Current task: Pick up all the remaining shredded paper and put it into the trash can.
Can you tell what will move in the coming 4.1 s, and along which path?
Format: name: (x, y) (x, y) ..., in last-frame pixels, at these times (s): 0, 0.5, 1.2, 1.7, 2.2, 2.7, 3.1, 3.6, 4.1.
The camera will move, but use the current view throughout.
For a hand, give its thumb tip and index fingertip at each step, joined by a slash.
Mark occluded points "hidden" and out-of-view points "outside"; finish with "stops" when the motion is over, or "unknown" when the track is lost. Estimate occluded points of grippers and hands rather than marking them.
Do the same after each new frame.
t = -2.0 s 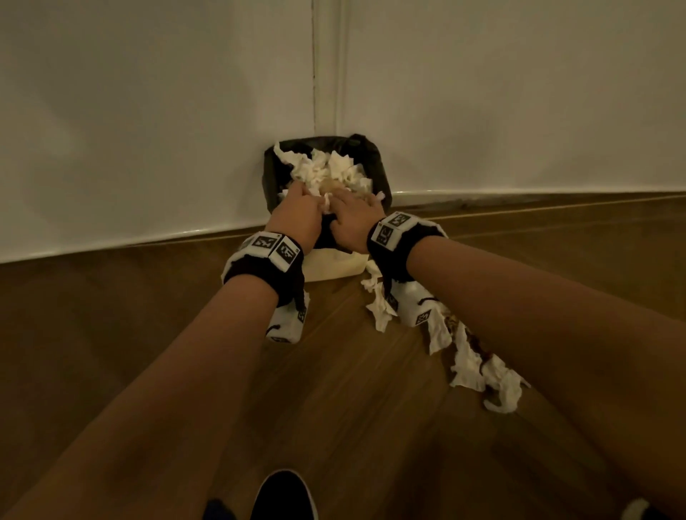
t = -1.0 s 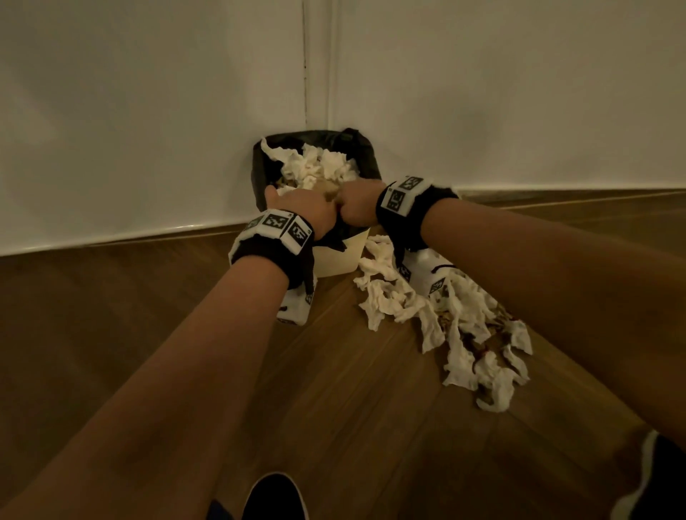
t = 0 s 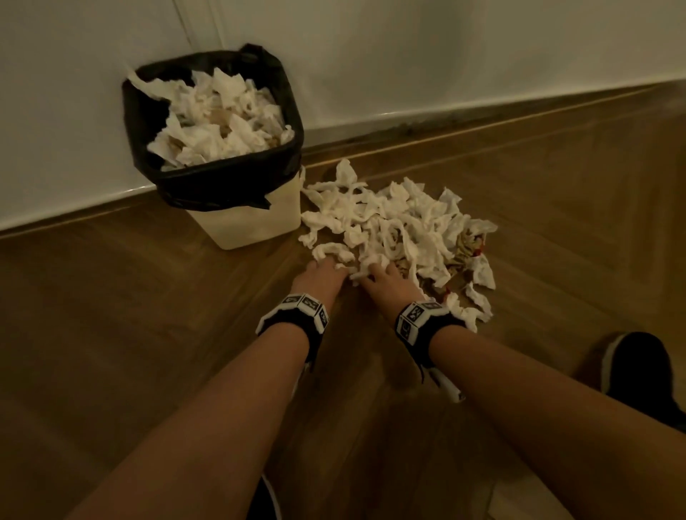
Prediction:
small curled white paper strip: (333, 252) (335, 265) (322, 291) (281, 175) (142, 80) (207, 137) hidden hidden hidden
crumpled white paper scrap: (371, 265) (370, 264) (394, 261) (386, 215) (253, 58) (234, 113) hidden hidden hidden
left hand: (335, 287)/(345, 271) (320, 280)/(326, 245) (316, 292)/(324, 280) (300, 204)/(314, 184) (148, 74)/(145, 64) (193, 133)/(201, 133) (188, 144)/(187, 148) (214, 151)/(211, 173) (318, 196)/(326, 170)
right hand: (373, 298)/(358, 277) (380, 298)/(357, 267) (390, 258)/(386, 248) (381, 215)/(380, 214) (270, 65)/(268, 69) (244, 112)/(256, 103) (231, 135)/(245, 151) (228, 153)/(247, 167) (372, 153)/(367, 158)

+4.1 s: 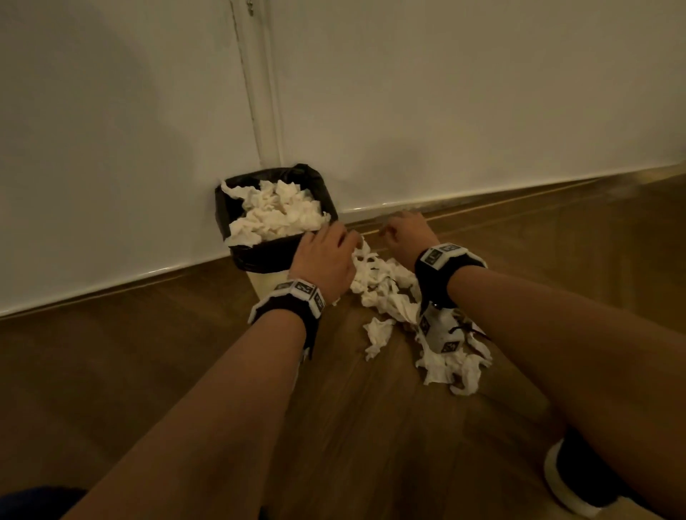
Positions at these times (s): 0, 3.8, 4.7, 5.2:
bunch of white paper strips: (436, 363) (280, 221) (293, 217) (293, 217)
left hand: (352, 260)/(357, 243) (259, 233)/(259, 231) (281, 235)/(275, 227) (341, 268)/(344, 239)
right hand: (386, 231)/(382, 235) (274, 238)/(288, 223) (305, 242)/(302, 236) (375, 262)/(364, 254)

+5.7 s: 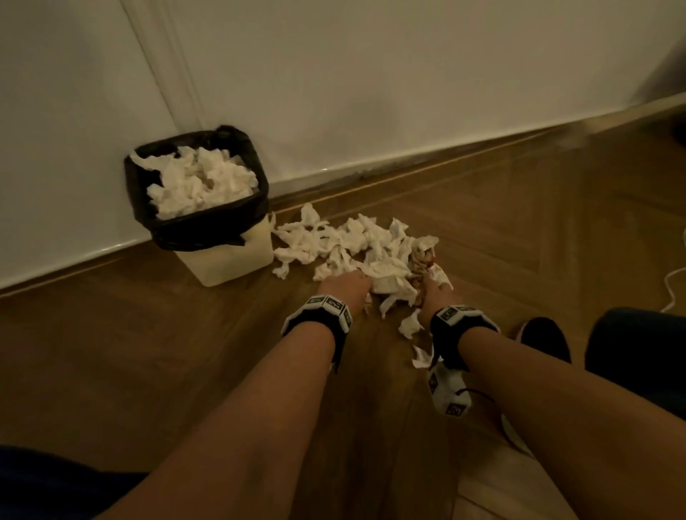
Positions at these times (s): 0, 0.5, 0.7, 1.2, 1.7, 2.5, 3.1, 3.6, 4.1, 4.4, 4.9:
large handful of white paper: (386, 273) (386, 273) (386, 273) (375, 282) (371, 280) (351, 284) (293, 253) (285, 229) (165, 117) (164, 148) (162, 167)
twisted white paper piece: (415, 336) (412, 325) (417, 335) (415, 336) (420, 341) (422, 328) (400, 266) (391, 242) (341, 196) (268, 159) (194, 184)
left hand: (357, 292)/(366, 286) (393, 313)/(411, 295) (390, 322)/(405, 303) (383, 319)/(387, 306) (377, 287)/(370, 285) (331, 279)/(335, 270) (285, 256)/(286, 251) (278, 222)/(288, 200) (157, 118)/(159, 105) (161, 157)/(170, 150) (176, 183)/(185, 180)
right hand: (414, 305)/(426, 280) (411, 354)/(399, 315) (415, 351)/(406, 328) (418, 346)/(416, 336) (422, 318)/(419, 322) (415, 313)/(404, 298) (403, 252)/(394, 238) (389, 241)/(375, 214) (345, 187)/(332, 176) (271, 166)/(269, 146) (220, 187)/(213, 183)

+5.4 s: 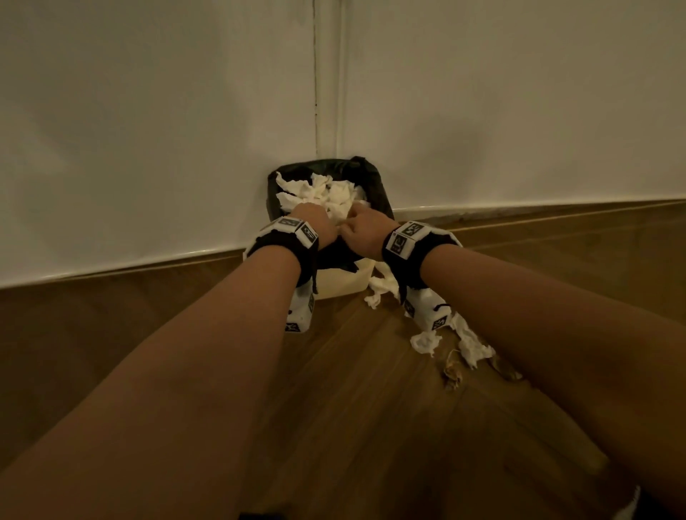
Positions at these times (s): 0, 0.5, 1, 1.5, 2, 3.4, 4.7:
crumpled brown paper scrap: (452, 371) (452, 371) (452, 371) (452, 371) hidden hidden (321, 192)
brown and red paper wad: (506, 368) (506, 368) (506, 368) (506, 368) (506, 368) (520, 385) (406, 218)
small white paper shred: hidden hidden hidden (475, 344) (475, 344) (461, 353) (333, 164)
left hand: (329, 221)/(321, 229) (337, 247)/(331, 237) (362, 243)/(363, 226) (455, 333)/(453, 313) (463, 387)/(485, 351) (456, 364)/(459, 356) (313, 179)/(328, 171)
right hand: (339, 226)/(346, 232) (342, 227)/(335, 223) (390, 244)/(375, 229) (501, 315)/(498, 304) (532, 376)/(547, 357) (523, 385)/(513, 384) (417, 213)/(403, 208)

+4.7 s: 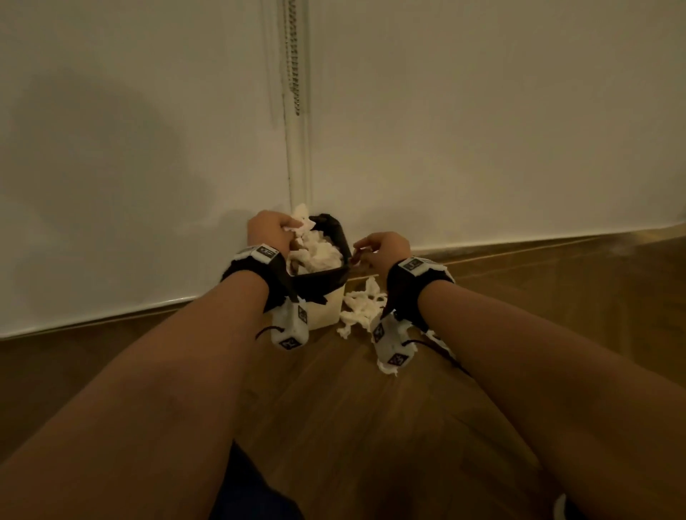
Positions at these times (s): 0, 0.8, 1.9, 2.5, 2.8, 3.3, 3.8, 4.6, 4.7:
crumpled brown paper scrap: (294, 240) (292, 269) hidden (283, 271) stops
brown and red paper wad: (357, 256) (311, 261) stops
small white paper shred: (302, 220) (294, 240) (304, 236) stops
small crumpled white paper piece: hidden hidden hidden (399, 361) (399, 361) (399, 361) (405, 383) (406, 383) (406, 377)
brown and white paper bunch: (471, 336) (471, 336) (471, 336) (471, 336) (471, 336) (471, 336) (470, 337) (479, 348) (480, 342)
left hand: (287, 231)/(298, 225) (285, 256)/(291, 258) (297, 266)/(290, 236) (376, 328)/(381, 319) (394, 366)/(400, 340) (401, 372)/(400, 365) (408, 374)/(397, 372) (399, 364)/(403, 364) (404, 364)/(402, 360)
right hand: (365, 252)/(355, 249) (315, 257)/(315, 256) (345, 273)/(338, 252) (400, 340)/(410, 304) (439, 366)/(450, 332) (467, 368)/(476, 342) (457, 366)/(458, 355) (480, 361)/(474, 340) (478, 363)/(468, 338)

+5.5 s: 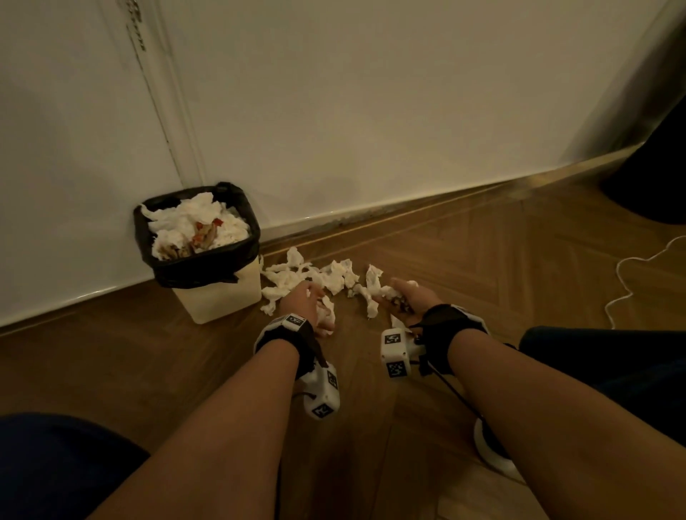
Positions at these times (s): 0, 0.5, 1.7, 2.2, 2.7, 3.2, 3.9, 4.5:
small crumpled white paper piece: (324, 311) (297, 262) (218, 190) hidden hidden hidden hidden hidden
brown and white paper bunch: (401, 297) (390, 267) (229, 195) (222, 206) (222, 202) stops
small white paper ball: (304, 316) (304, 316) (304, 316) (304, 316) (304, 316) (304, 316) (303, 313) (302, 340)
long crumpled white paper piece: (323, 310) (323, 310) (323, 310) (323, 310) (323, 310) (323, 310) (322, 314) (331, 335)
left hand: (317, 283)/(321, 291) (279, 263)/(279, 264) (209, 181)/(206, 180) (208, 209)/(204, 211) (212, 178)/(217, 172) (279, 278)/(286, 275) (316, 327)/(318, 310) (296, 338)/(301, 331)
right hand: (387, 281)/(389, 283) (393, 260)/(392, 261) (222, 203)/(232, 201) (215, 201)/(222, 198) (253, 197)/(240, 203) (324, 255)/(322, 253) (328, 327)/(311, 297) (332, 337)/(333, 329)

